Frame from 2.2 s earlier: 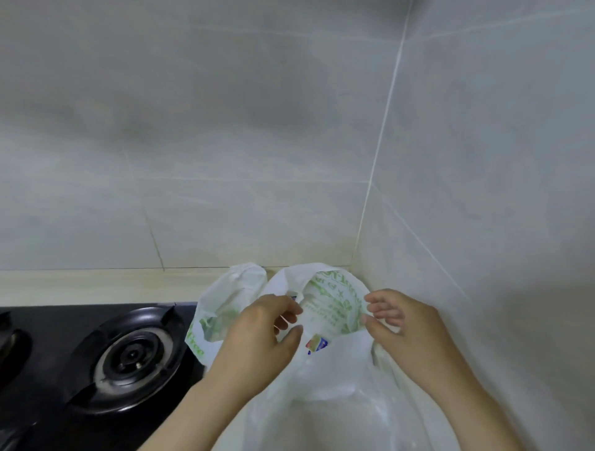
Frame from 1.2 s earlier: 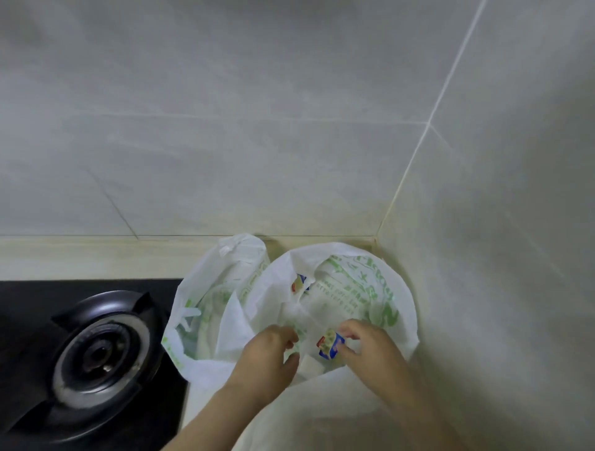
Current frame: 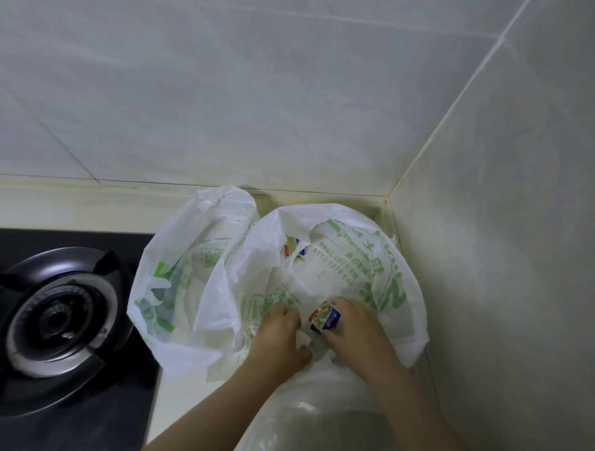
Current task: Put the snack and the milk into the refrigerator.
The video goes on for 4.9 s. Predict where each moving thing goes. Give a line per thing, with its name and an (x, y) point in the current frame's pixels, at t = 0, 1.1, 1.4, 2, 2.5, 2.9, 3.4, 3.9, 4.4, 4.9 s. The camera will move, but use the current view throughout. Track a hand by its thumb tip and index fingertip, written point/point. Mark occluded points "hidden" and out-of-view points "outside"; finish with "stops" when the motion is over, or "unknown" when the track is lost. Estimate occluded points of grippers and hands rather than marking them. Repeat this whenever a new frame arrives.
small blue and gold foil-lidded snack cup: (324, 317) (323, 318) (324, 319) (324, 318) (324, 318) (323, 318) (337, 300) (334, 274) (122, 265) hidden
small blue and gold foil-lidded snack cups: (295, 248) (295, 248) (299, 244) (304, 264) (307, 276) (303, 280) (287, 286) (244, 303) (17, 353) hidden
left hand: (311, 343)/(301, 323) (297, 270)/(290, 230) (299, 267)/(299, 240) (302, 270)/(302, 239) (308, 272)/(304, 258) (309, 280)/(292, 282) (294, 295)/(283, 297) (241, 300)/(252, 297) outside unknown
right hand: (321, 325)/(326, 303) (317, 324)/(320, 299) (318, 325)/(321, 297) (317, 325)/(321, 296) (318, 324)/(321, 294) (317, 323)/(321, 295) (324, 310)/(330, 282) (314, 274)/(312, 277) (29, 241)/(123, 265) unknown

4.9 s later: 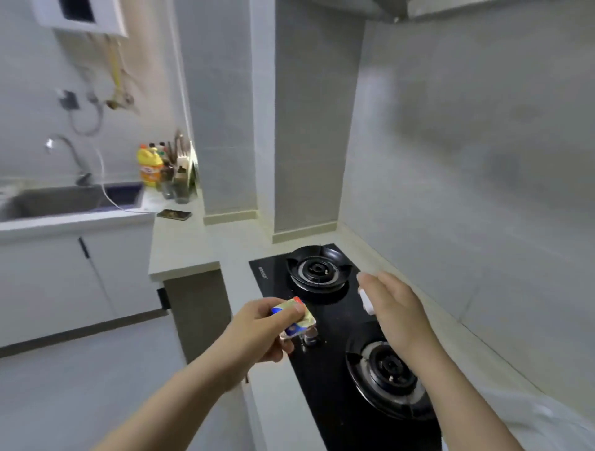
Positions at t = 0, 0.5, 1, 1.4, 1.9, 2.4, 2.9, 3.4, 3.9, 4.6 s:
small blue and gold foil-lidded snack cup: (366, 300) (8, 258) outside outside hidden hidden hidden hidden hidden hidden
small blue and gold foil-lidded snack cups: (294, 318) outside outside hidden hidden hidden hidden hidden hidden hidden
left hand: (305, 306)/(307, 320) outside outside unknown
right hand: (361, 271)/(373, 302) outside/(30, 257) outside outside unknown

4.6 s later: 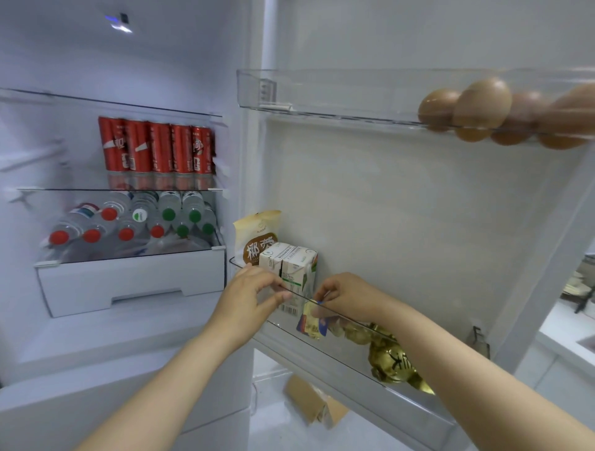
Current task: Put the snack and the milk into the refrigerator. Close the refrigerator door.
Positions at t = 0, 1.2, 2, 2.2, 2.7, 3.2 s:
small blue and gold foil-lidded snack cup: (313, 320) (329, 331) hidden hidden hidden hidden
white refrigerator door: (400, 209) (400, 209) (405, 209) (391, 221) (226, 236) (126, 170)
left hand: (292, 291)/(289, 290) (300, 298)/(286, 292) (515, 382)/(495, 337) (553, 448)/(531, 412) outside outside
right hand: (311, 314)/(316, 306) (433, 280)/(422, 277) (564, 321)/(576, 304) outside/(553, 362) outside (87, 365)/(90, 260)

